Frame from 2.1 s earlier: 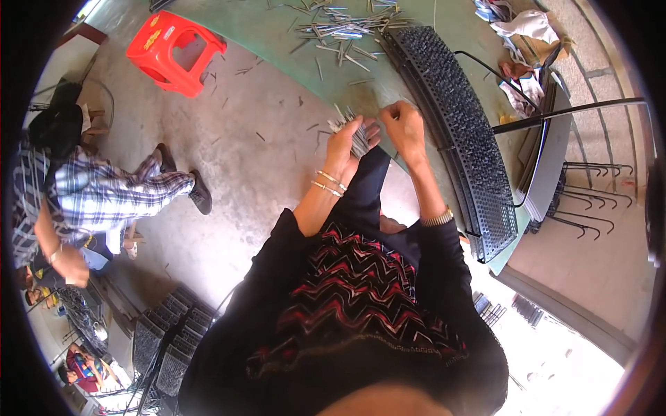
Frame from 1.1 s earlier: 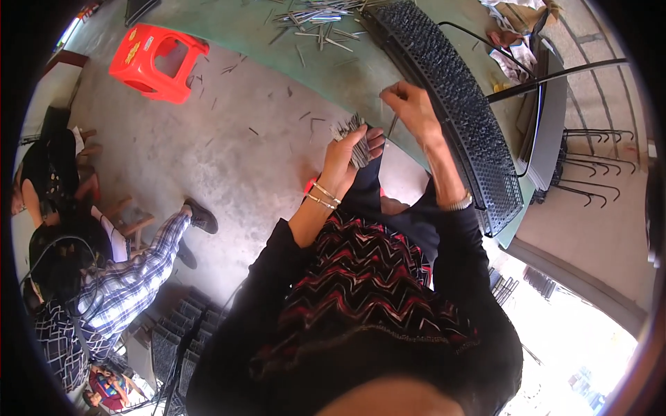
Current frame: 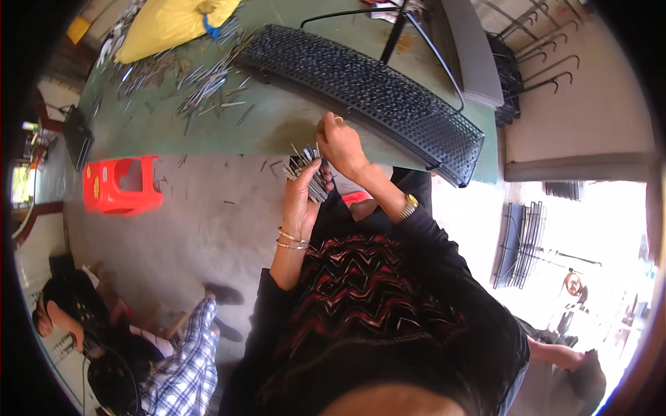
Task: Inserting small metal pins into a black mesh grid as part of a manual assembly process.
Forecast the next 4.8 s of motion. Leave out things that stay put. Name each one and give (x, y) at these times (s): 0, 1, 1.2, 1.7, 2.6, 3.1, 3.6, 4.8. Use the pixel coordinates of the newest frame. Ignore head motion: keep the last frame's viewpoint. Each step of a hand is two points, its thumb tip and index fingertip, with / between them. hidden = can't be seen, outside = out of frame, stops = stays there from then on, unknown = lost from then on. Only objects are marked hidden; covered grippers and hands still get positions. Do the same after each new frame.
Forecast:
bundle of small metal pins: (310, 174) (408, 169) (407, 168) (409, 165) stops
left hand: (318, 160)/(320, 159) (421, 164)/(421, 165) (421, 164)/(421, 165) (423, 159)/(422, 160) (424, 154)/(424, 154) (424, 153)/(425, 155) (422, 152)/(423, 154) (425, 155)/(425, 159)
right hand: (326, 132)/(330, 124) (469, 108)/(468, 108) (460, 104)/(460, 103) (444, 104)/(446, 101) (459, 107)/(460, 105) (447, 115)/(449, 110) (464, 113)/(464, 110) (447, 110)/(447, 103)

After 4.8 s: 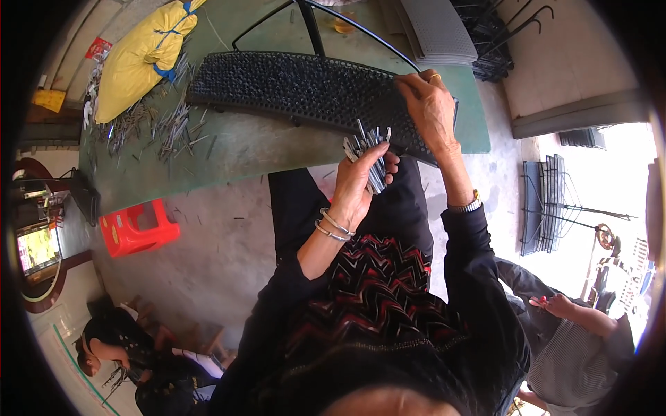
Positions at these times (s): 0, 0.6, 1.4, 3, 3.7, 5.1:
bundle of small metal pins: (370, 157) (374, 156) (384, 161) (383, 153) (384, 158) (382, 159)
left hand: (384, 144)/(387, 148) (388, 141)/(392, 142) (399, 149)/(400, 150) stops
right hand: (403, 84)/(403, 76) (423, 104)/(423, 101) (404, 131)/(405, 130) (417, 115)/(416, 113) (424, 78)/(426, 75) (410, 82)/(412, 79)

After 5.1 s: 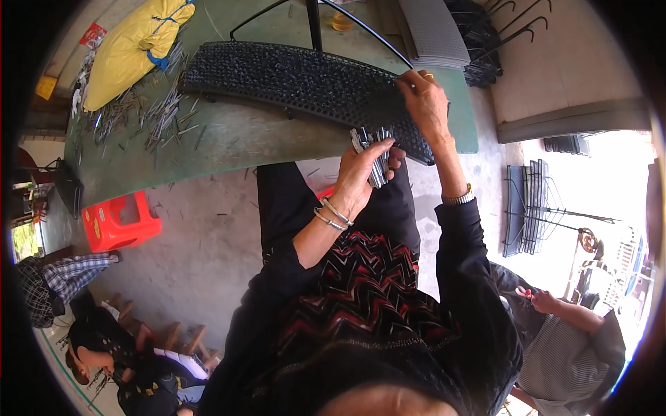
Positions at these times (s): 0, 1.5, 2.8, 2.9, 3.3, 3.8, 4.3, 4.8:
right hand: (404, 81)/(405, 78) (414, 75)/(417, 72) (395, 99)/(397, 92) (391, 117)/(391, 113) (412, 104)/(411, 103) (400, 92)/(404, 88) (409, 105)/(408, 102) (390, 90)/(392, 82)

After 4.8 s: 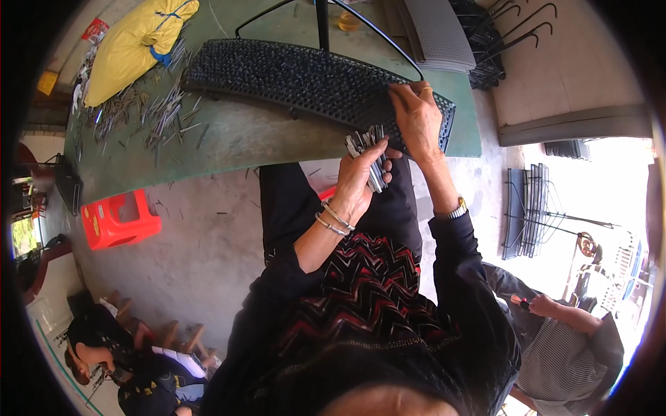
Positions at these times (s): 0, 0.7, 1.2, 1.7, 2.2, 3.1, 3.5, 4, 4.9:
right hand: (396, 93)/(398, 84) (405, 118)/(404, 117) (417, 85)/(420, 84) (402, 91)/(405, 85) (418, 98)/(419, 96) (414, 106)/(415, 106) (399, 97)/(403, 92) (407, 105)/(411, 102) (386, 131)/(384, 130)

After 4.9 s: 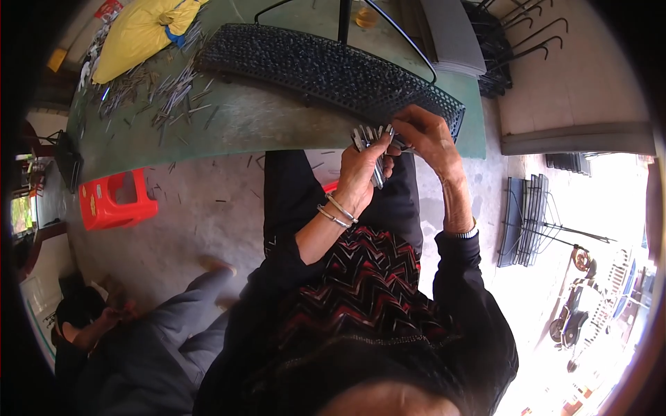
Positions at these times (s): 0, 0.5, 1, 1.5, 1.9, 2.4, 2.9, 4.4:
right hand: (398, 124)/(396, 123) (423, 86)/(427, 86) (399, 123)/(400, 119) (404, 90)/(407, 86) (394, 129)/(393, 123) (413, 93)/(417, 90) (393, 130)/(391, 125) (405, 89)/(406, 87)

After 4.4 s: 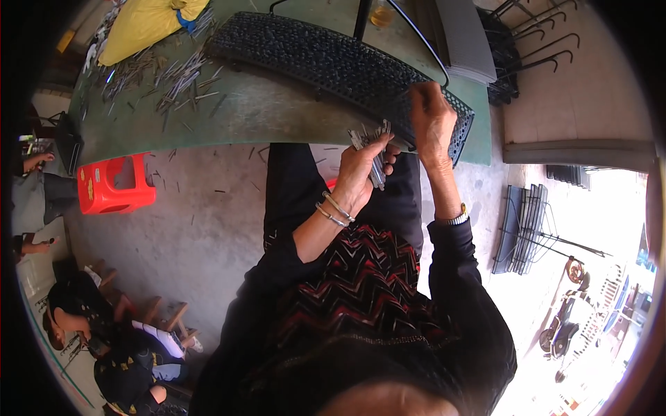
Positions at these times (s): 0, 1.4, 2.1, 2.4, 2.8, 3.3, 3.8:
bundle of small metal pins: (373, 152) (368, 152) (367, 159) (366, 160) (361, 160) (360, 163) (366, 166)
left hand: (385, 135)/(389, 135) (381, 137)/(383, 137) (378, 139)/(382, 140) (380, 142)/(380, 142) (375, 140)/(378, 141) (371, 142)/(378, 142) (380, 143)/(387, 145)
right hand: (417, 91)/(418, 89) (398, 99)/(404, 94) (406, 92)/(410, 89) (396, 101)/(401, 96) (403, 115)/(404, 113) (387, 102)/(389, 94) (419, 117)/(423, 115)

